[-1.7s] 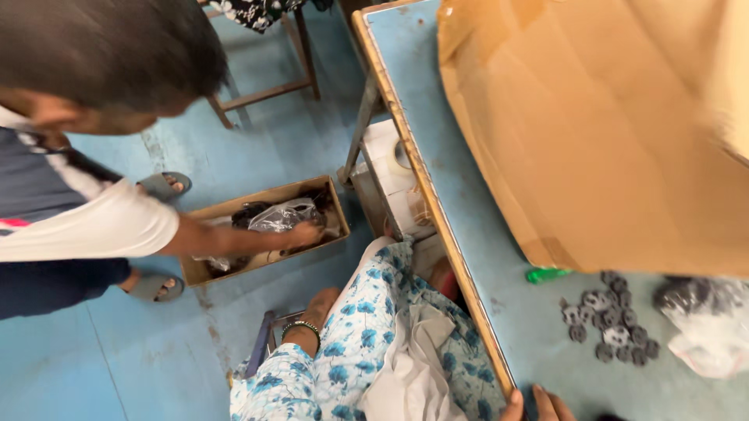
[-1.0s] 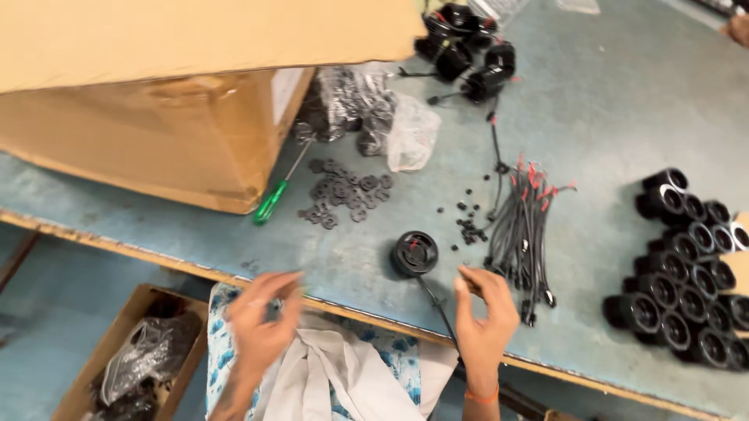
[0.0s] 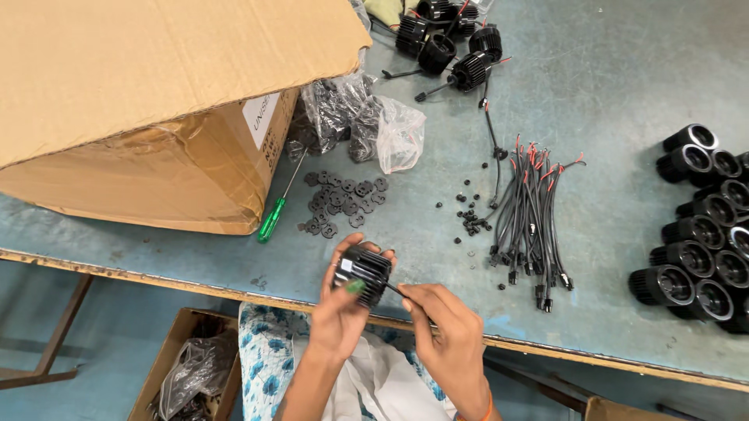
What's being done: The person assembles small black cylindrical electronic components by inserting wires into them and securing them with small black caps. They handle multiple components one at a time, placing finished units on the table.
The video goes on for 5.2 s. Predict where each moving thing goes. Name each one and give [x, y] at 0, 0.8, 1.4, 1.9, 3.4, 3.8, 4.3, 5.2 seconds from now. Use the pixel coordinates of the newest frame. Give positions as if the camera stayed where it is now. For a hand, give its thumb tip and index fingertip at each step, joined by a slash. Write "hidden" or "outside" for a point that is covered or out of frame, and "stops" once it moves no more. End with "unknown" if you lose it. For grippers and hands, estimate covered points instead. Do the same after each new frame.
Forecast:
black finned cylindrical housing: [363, 275] [427, 295] [425, 306] [423, 310] [418, 309] [435, 328] [418, 313] [432, 288]
black cable with red tip: [398, 292] hidden hidden hidden hidden [448, 292] [438, 275] [464, 241]
left hand: [357, 285]/[360, 238] [433, 317]/[434, 240] [432, 324]/[434, 269] [417, 319]/[434, 274] [432, 317]/[424, 273] [438, 359]/[443, 297] [430, 338]/[427, 275] [435, 278]/[448, 268]
right hand: [409, 306]/[407, 293] [469, 289]/[469, 270] [432, 307]/[435, 300] [433, 303]/[434, 294] [425, 317]/[419, 310] [453, 283]/[454, 277] [424, 296]/[424, 278] [447, 254]/[448, 251]

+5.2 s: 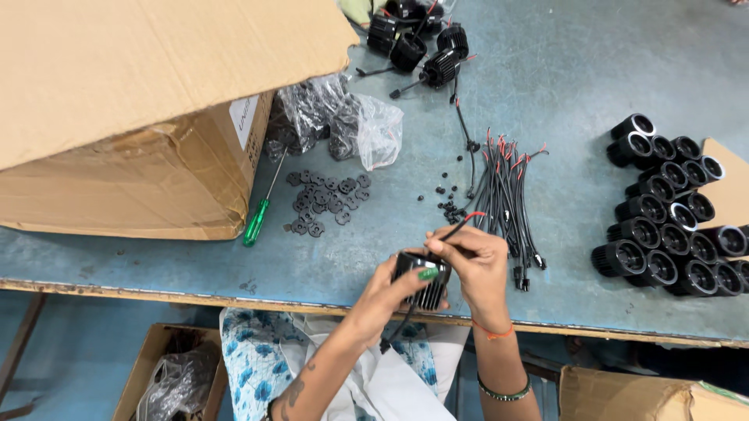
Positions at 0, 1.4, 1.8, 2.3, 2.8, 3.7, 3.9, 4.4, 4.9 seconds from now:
black finned cylindrical housing: [421, 281] [433, 47] [424, 60] [415, 90] stops
black finned cylindrical housing: [618, 260] [618, 260] [618, 260] [618, 260] [618, 260] [618, 260] [618, 260] [601, 247] [569, 217]
black cable with red tip: [451, 234] [402, 66] [383, 53] [385, 79] stops
left hand: [424, 271]/[434, 261] [374, 218]/[373, 214] [363, 221]/[361, 216] [355, 218]/[353, 213] [356, 218]/[355, 213] [352, 225]/[352, 218] [351, 224]/[350, 219] [356, 219]/[355, 215] [380, 231]/[375, 207]
right hand: [432, 247]/[433, 245] [452, 15]/[449, 26] [441, 41]/[435, 45] [467, 68]/[489, 56] [499, 174]/[511, 146] [546, 214]/[547, 207] [572, 217]/[586, 208] [579, 244]/[620, 236] [531, 226]/[580, 197]

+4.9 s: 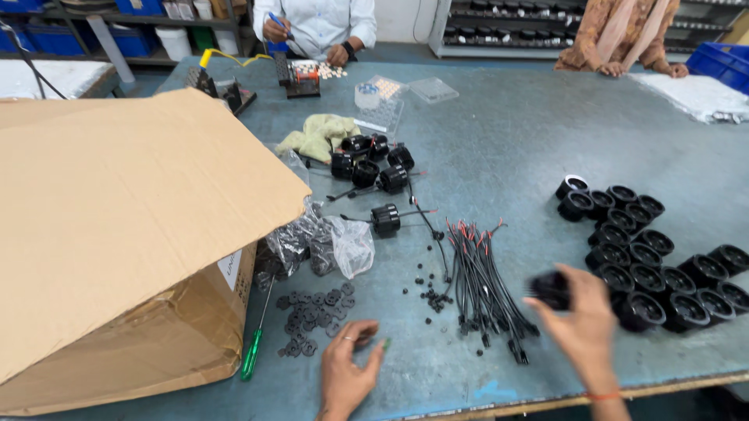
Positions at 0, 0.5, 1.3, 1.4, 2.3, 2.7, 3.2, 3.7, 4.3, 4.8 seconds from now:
black finned cylindrical housing: [552, 290] [387, 333] [399, 315] [399, 318] [394, 336] [393, 338] [369, 338] [334, 340] [343, 335] [346, 333]
black cable with red tip: [435, 233] [430, 224] hidden hidden [475, 198] [497, 187] [448, 304] [378, 349] [368, 333] [358, 328]
left hand: [385, 346]/[374, 322] [408, 346]/[377, 306] [418, 327]/[389, 286] [416, 328]/[388, 289] [412, 348]/[387, 307] [411, 350]/[385, 307] [379, 337]/[360, 317] [307, 336]/[339, 312] [320, 331]/[347, 309] [333, 331]/[351, 307]
right hand: [524, 305]/[556, 268] [426, 239]/[427, 232] [433, 189]/[443, 193] unknown

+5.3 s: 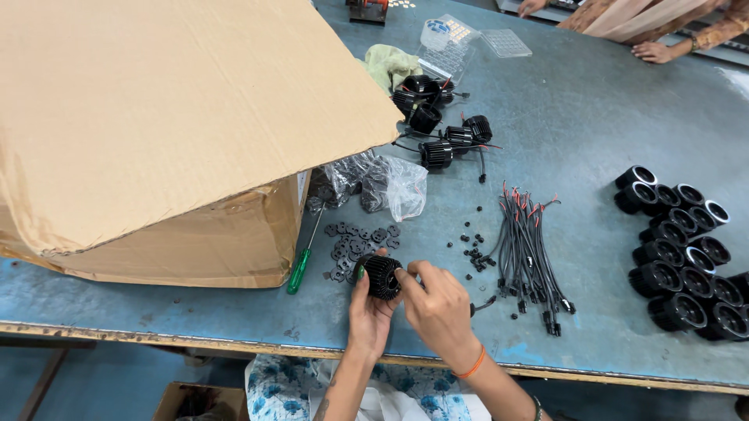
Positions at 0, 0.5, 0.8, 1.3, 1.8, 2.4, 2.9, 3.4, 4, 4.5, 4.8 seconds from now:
black finned cylindrical housing: [379, 277] [381, 276] [373, 275] [439, 332] [453, 333] [410, 302] [409, 303] [392, 284] [368, 272] [396, 245] [409, 255]
black cable with red tip: [400, 274] [404, 280] [418, 292] [464, 380] [464, 304] [425, 306] [431, 305] [444, 319] [418, 305] [442, 266] [574, 154]
bundle of black cables with red tips: [527, 254] [527, 254] [527, 254] [527, 254] [527, 254] [527, 254] [527, 254] [527, 254] [544, 223] [554, 238] [554, 238]
left hand: [363, 273]/[380, 253] [368, 272]/[380, 252] [365, 275]/[372, 250] [461, 353]/[442, 283] [465, 347]/[449, 290] [378, 292]/[402, 273] [383, 296]/[397, 271] [387, 284]/[378, 260] [352, 269]/[360, 254] [384, 243]/[383, 231] [418, 264]/[392, 233]
right hand: [407, 287]/[399, 271] [404, 281]/[407, 240] [406, 288]/[412, 269] [456, 318]/[442, 315] [470, 322]/[466, 312] [435, 310]/[434, 300] [437, 314]/[436, 304] [471, 253]/[483, 235] [530, 225]/[541, 203] [462, 286]/[452, 272] [582, 173]/[579, 158]

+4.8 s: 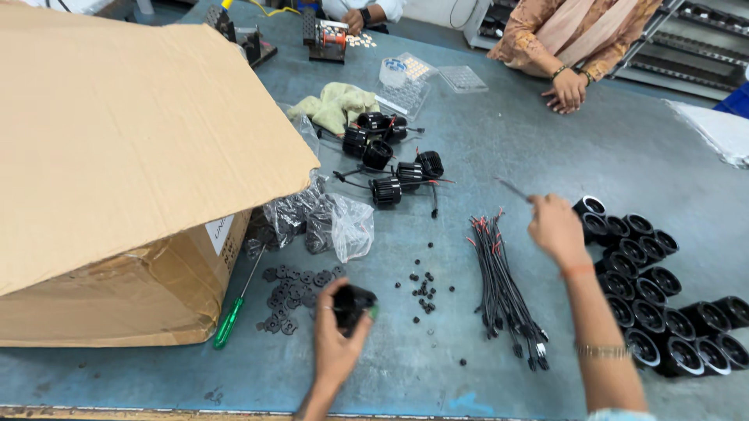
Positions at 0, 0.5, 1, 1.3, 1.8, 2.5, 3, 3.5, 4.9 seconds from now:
black finned cylindrical housing: [352, 308] [363, 312] [388, 241] stops
black cable with red tip: [522, 194] [529, 177] [529, 177] [529, 177] hidden hidden hidden hidden hidden
black cable with red tip: hidden hidden hidden hidden [527, 257] hidden hidden hidden [400, 345]
cluster of black cylindrical housings: [650, 287] [650, 287] [650, 287] [650, 287] [650, 287] [643, 292] [636, 285] [629, 266] [607, 298]
left hand: [369, 313]/[342, 280] [379, 326]/[355, 286] [399, 254]/[385, 218] [390, 257]/[379, 229] [319, 280]/[317, 270] [304, 319]/[304, 311] unknown
right hand: [533, 212]/[529, 197] [494, 221]/[496, 211] [502, 283]/[505, 281] [510, 277]/[516, 278] [545, 276]/[539, 265] [569, 335]/[675, 357] [570, 319]/[670, 324] [572, 269]/[649, 273] [390, 342]/[388, 334]

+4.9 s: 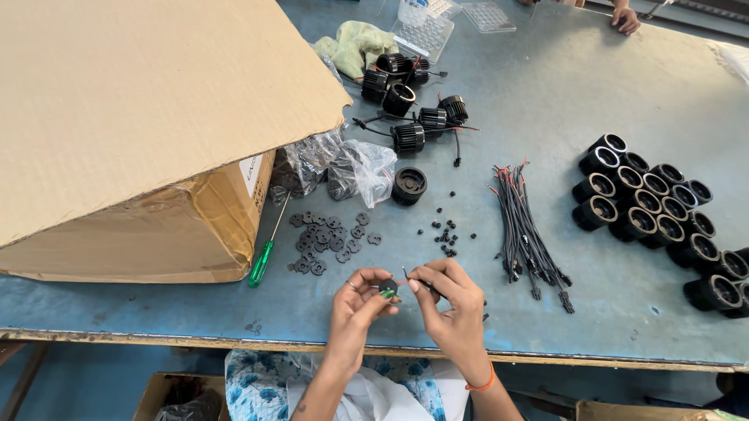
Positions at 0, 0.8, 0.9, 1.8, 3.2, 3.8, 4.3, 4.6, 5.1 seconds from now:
black cable with red tip: [424, 284] [434, 293] [433, 287] [426, 294] [406, 293] [400, 289] [391, 293] [388, 307] [400, 352]
small flat black cap: [389, 287] [372, 292] [364, 284] hidden [389, 278] [392, 279] [387, 287] [383, 292] [399, 304]
left hand: [389, 292]/[390, 274] [397, 286]/[400, 284] [386, 278]/[391, 272] [382, 293]/[390, 280] [387, 293]/[386, 271] [386, 295]/[384, 280] [379, 301]/[379, 291] [370, 304]/[370, 298] [390, 303]/[392, 303]
right hand: [414, 282]/[412, 274] [417, 293]/[418, 284] [422, 289]/[422, 282] [415, 297]/[414, 286] [397, 290]/[397, 288] [395, 295]/[396, 292] [395, 297]/[397, 283] [397, 302]/[393, 289] [405, 315]/[410, 304]

